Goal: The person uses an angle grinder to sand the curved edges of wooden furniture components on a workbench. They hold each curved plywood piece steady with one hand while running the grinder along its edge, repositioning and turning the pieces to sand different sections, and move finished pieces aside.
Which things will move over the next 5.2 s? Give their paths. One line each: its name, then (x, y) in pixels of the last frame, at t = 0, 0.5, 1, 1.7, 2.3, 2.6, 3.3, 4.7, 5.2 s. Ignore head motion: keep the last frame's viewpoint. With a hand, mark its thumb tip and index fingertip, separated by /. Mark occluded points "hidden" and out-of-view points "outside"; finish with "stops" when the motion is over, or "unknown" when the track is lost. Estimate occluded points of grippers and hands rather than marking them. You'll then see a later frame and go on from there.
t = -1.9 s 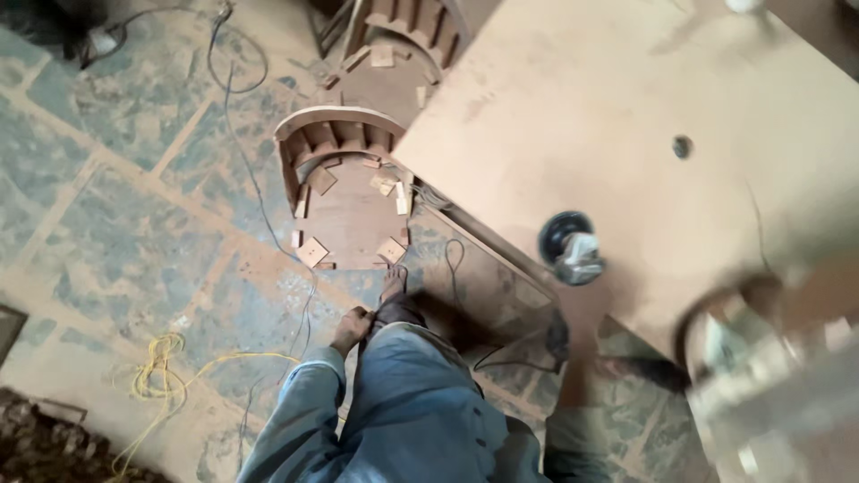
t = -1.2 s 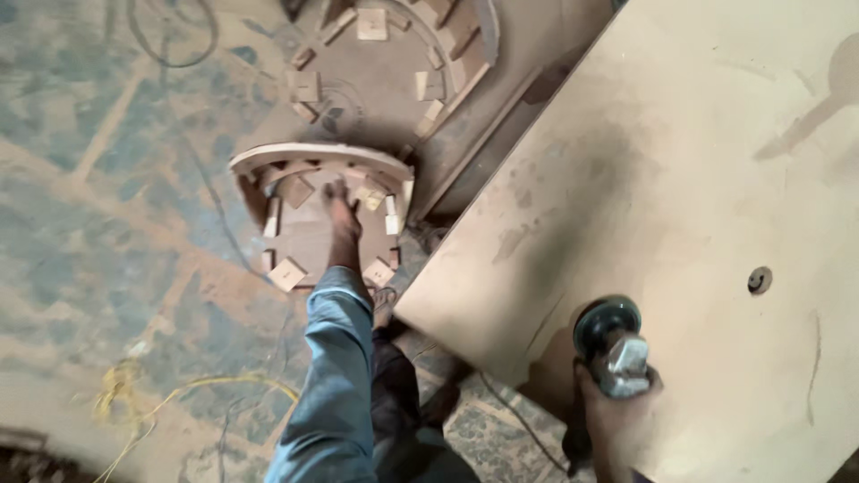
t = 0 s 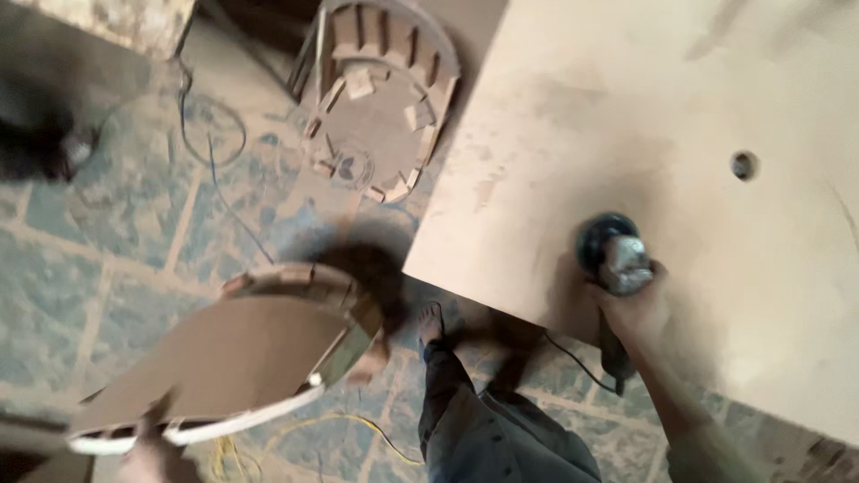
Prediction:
angle grinder: (620, 272) (681, 403) outside outside outside outside outside outside outside
curved wooden chair frame: (242, 352) (349, 337) (694, 292) (816, 337) (815, 338) (824, 342) (835, 340) (819, 334) (816, 330)
right hand: (591, 290)/(648, 265) (654, 425)/(706, 393) outside outside outside outside outside outside outside

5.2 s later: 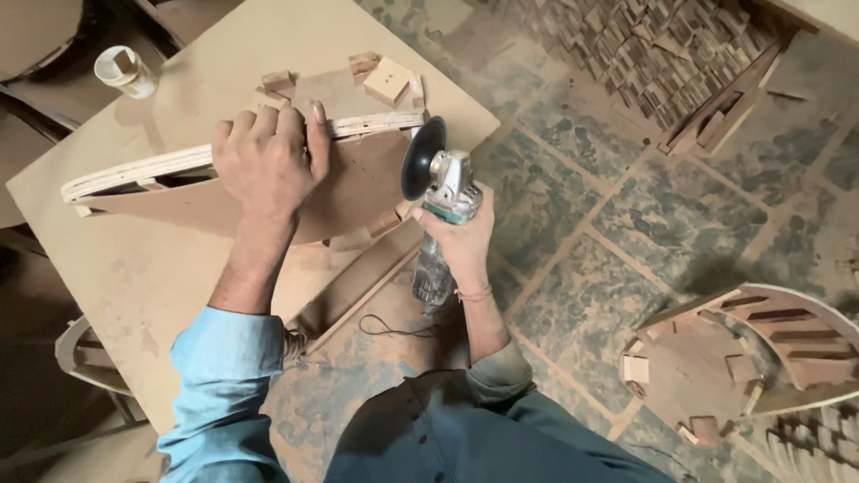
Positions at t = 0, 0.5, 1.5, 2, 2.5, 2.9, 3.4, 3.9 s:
angle grinder: (446, 208) (448, 205) (442, 147) (439, 147) (441, 157) (433, 150) stops
curved wooden chair frame: (315, 164) (298, 161) (299, 136) (301, 133) (300, 141) stops
left hand: (313, 115)/(295, 142) (304, 85)/(285, 101) (306, 81)/(287, 106) (304, 77)/(287, 103) (294, 80)/(280, 107) (289, 76)/(275, 102) (306, 73)/(287, 100) (308, 66)/(290, 90)
right hand: (420, 215)/(458, 188) (419, 208)/(458, 181) (418, 149)/(453, 128) (415, 152)/(446, 126) (421, 163)/(445, 134) (407, 155)/(442, 128) (404, 147)/(444, 129) (405, 148)/(449, 134)

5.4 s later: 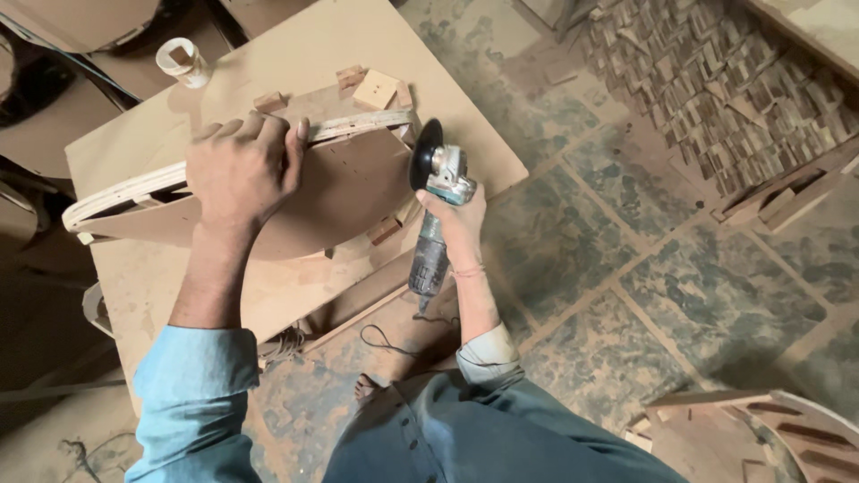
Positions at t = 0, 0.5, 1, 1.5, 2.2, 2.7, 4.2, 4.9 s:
angle grinder: (442, 199) (446, 195) (447, 201) (449, 210) (441, 201) (449, 210) (451, 254) (437, 265)
curved wooden chair frame: (302, 174) (301, 172) (300, 181) (306, 175) (302, 176) (305, 179) (282, 192) (283, 206)
left hand: (300, 122)/(277, 148) (298, 119)/(277, 139) (297, 123)/(276, 145) (303, 124)/(284, 144) (296, 121)/(281, 145) (299, 123)/(281, 149) (255, 176)/(223, 195) (264, 191)/(227, 202)
right hand: (423, 194)/(451, 183) (423, 190)/(450, 179) (427, 199)/(451, 186) (430, 210)/(446, 198) (422, 197)/(453, 186) (431, 209)/(452, 192) (434, 247)/(449, 240) (423, 255)/(437, 245)

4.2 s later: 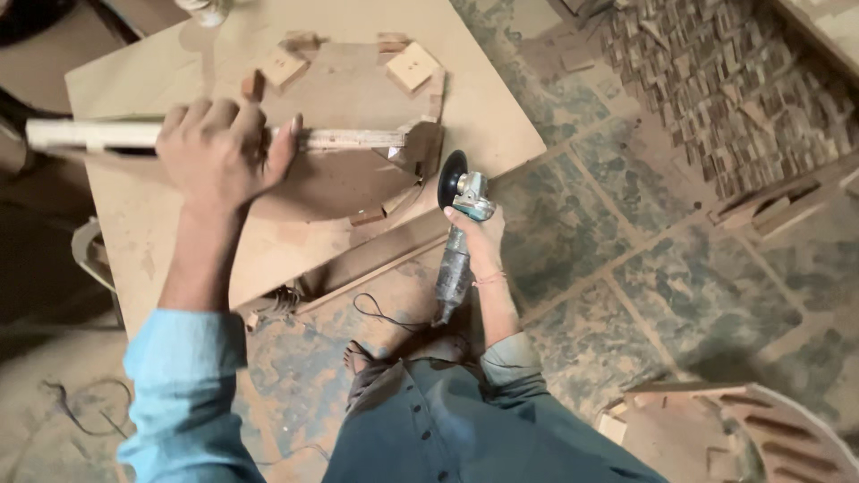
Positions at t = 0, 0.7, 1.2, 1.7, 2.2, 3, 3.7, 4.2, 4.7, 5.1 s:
angle grinder: (464, 219) (448, 230) (453, 260) (445, 261) (441, 264) (452, 262) (451, 276) (447, 256) (514, 265) (523, 233)
curved wooden chair frame: (311, 137) (314, 150) (320, 183) (335, 191) (329, 191) (327, 192) (327, 198) (326, 190) (314, 201) (307, 202)
left hand: (286, 117)/(251, 135) (297, 132)/(259, 141) (310, 192)/(259, 217) (303, 214)/(250, 246) (274, 221)/(221, 234) (279, 225)/(223, 238) (277, 224)/(229, 243) (276, 225)/(229, 243) (285, 263)/(249, 265) (292, 236)/(260, 243)
right hand: (449, 211)/(463, 205) (435, 219)/(448, 211) (440, 256)/(457, 242) (429, 256)/(438, 248) (429, 264)/(438, 255) (440, 250)/(441, 252) (439, 268)/(439, 260) (434, 245)/(436, 243) (502, 261)/(510, 251) (503, 245)/(517, 203)

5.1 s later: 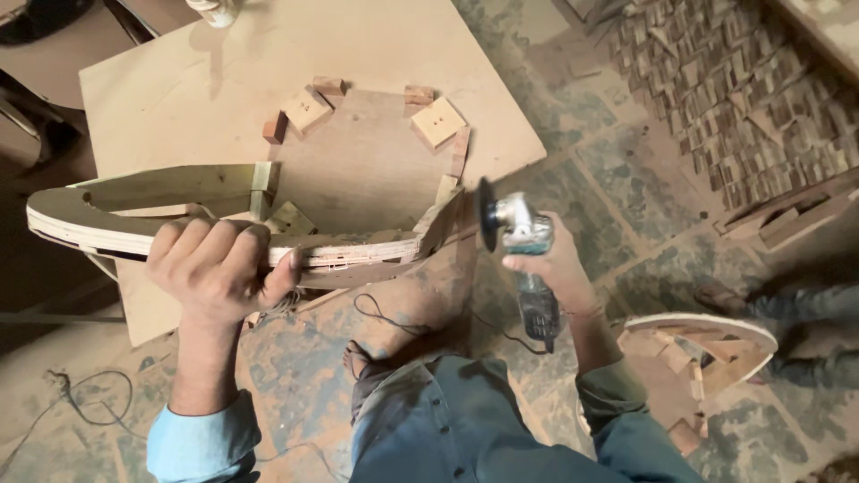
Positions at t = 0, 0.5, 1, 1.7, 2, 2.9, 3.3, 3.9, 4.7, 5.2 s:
angle grinder: (526, 248) (505, 233) (539, 274) (566, 298) (599, 308) (568, 320) (570, 315) (557, 243) (461, 213) (460, 213)
curved wooden chair frame: (309, 208) (302, 216) (288, 223) (287, 210) (349, 123) (296, 125) (325, 141) (345, 144) (344, 134) (339, 134)
left hand: (292, 242)/(260, 247) (296, 263)/(234, 237) (199, 248)/(117, 217) (220, 224)/(123, 218) (384, 65)/(304, 50) (350, 182)/(319, 183) (422, 85)/(422, 100) (343, 254)/(336, 242) (325, 250)/(324, 239) (332, 235)/(331, 229)
right hand: (505, 260)/(521, 218) (491, 248)/(500, 211) (538, 259)/(533, 249) (569, 280)/(569, 267) (608, 293)/(612, 278) (576, 307)/(582, 291) (569, 307)/(589, 283) (558, 243)/(587, 222) (439, 209)/(468, 189) (440, 214)/(468, 189)

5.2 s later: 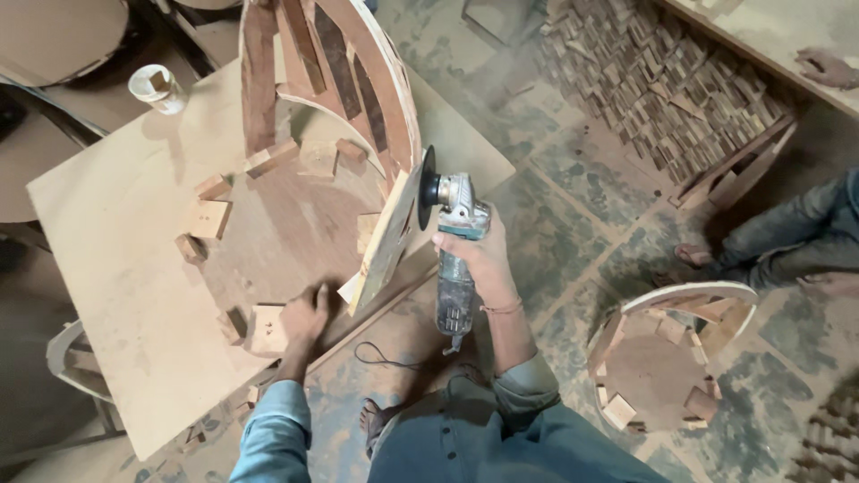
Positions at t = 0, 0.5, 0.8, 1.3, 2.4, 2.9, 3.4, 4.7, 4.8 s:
angle grinder: (456, 235) (457, 237) (458, 231) (466, 227) (442, 213) (432, 238) (434, 237) (423, 236) (427, 233)
curved wooden chair frame: (315, 188) (310, 190) (305, 187) (305, 178) (292, 179) (298, 192) (298, 180) stops
left hand: (329, 285)/(325, 280) (337, 261)/(369, 246) (339, 259)/(362, 248) (339, 265)/(357, 247) (332, 253)/(347, 242) (336, 256)/(350, 247) (328, 243)/(345, 234) (334, 247)/(346, 245) (334, 246)/(346, 248)
right hand: (439, 239)/(458, 212) (436, 238)/(455, 208) (440, 237)/(451, 208) (447, 233)/(449, 215) (427, 219)/(428, 201) (412, 243)/(420, 221) (416, 234)/(431, 212) (409, 240)/(423, 215) (411, 237)/(420, 213)

